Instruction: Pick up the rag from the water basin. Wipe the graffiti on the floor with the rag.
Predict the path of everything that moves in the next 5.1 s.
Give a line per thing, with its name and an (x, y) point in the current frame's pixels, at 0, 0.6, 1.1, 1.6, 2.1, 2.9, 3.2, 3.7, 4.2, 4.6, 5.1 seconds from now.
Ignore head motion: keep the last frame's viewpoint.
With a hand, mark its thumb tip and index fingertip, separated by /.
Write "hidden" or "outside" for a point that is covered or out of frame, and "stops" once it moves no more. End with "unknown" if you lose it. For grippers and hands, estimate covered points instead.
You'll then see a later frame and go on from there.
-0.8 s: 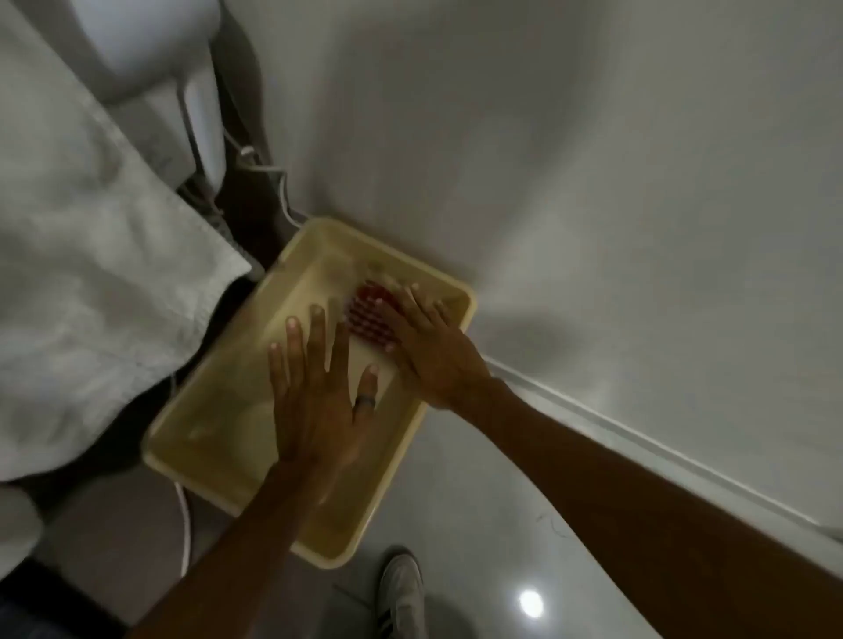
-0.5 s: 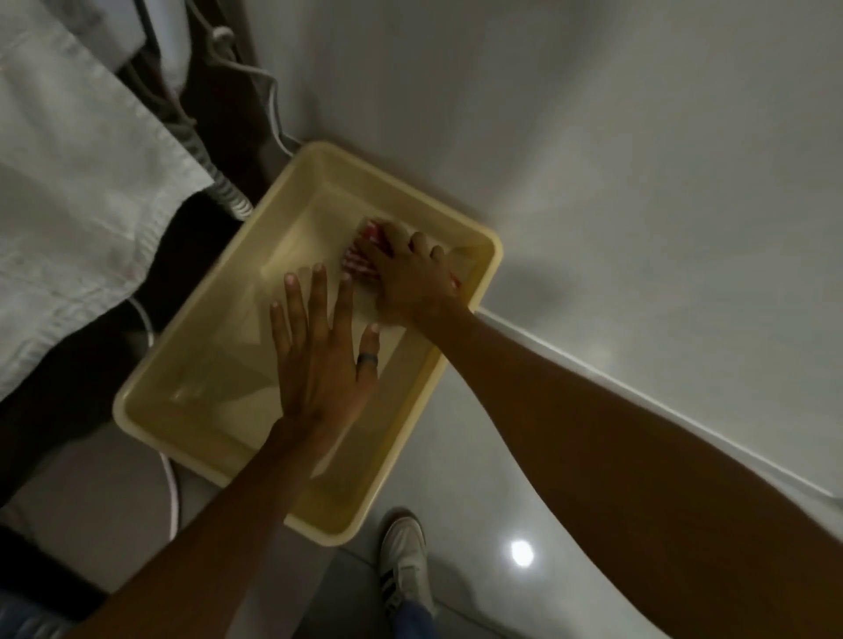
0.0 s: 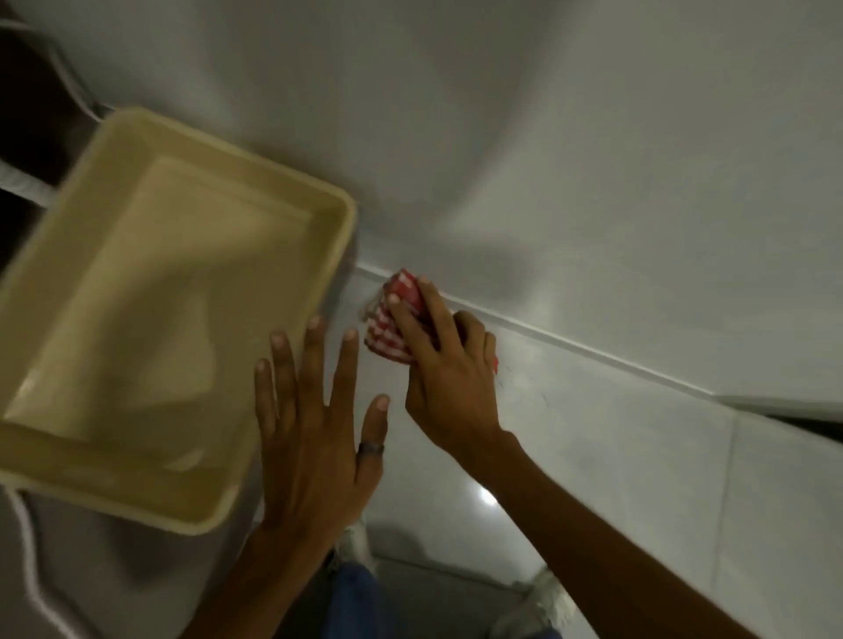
red and white checkered rag: (416, 323) (554, 438) (545, 408) (536, 374) (457, 362) (517, 415) (537, 415) (479, 384) (531, 371) (475, 406) (566, 429)
left hand: (382, 392)/(338, 325) (466, 441)/(453, 407) (440, 414)/(432, 388) stops
right hand: (414, 360)/(401, 302) (546, 457)/(559, 428) (527, 416)/(540, 394) (517, 373)/(534, 356) (451, 374)/(454, 348) (501, 425)/(506, 402) (522, 422)/(531, 401) (471, 398)/(471, 374) (517, 377)/(529, 358) (460, 421)/(469, 396) (555, 440)/(559, 417)

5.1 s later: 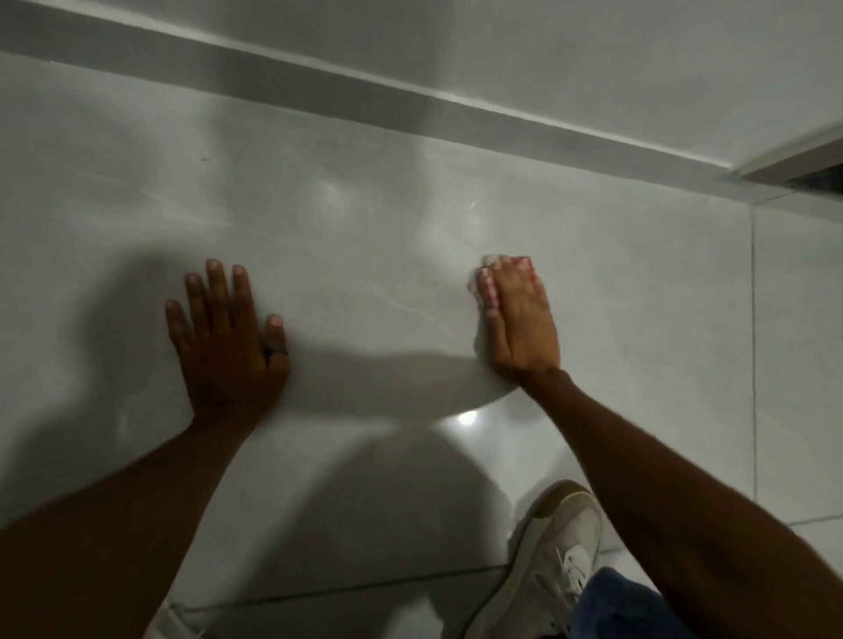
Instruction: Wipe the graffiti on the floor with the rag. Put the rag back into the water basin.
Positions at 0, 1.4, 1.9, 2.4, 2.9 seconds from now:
red and white checkered rag: (508, 281) (473, 246) (397, 232) hidden hidden
right hand: (494, 306)/(492, 264) (460, 271)/(456, 230) (390, 286)/(383, 222) unknown

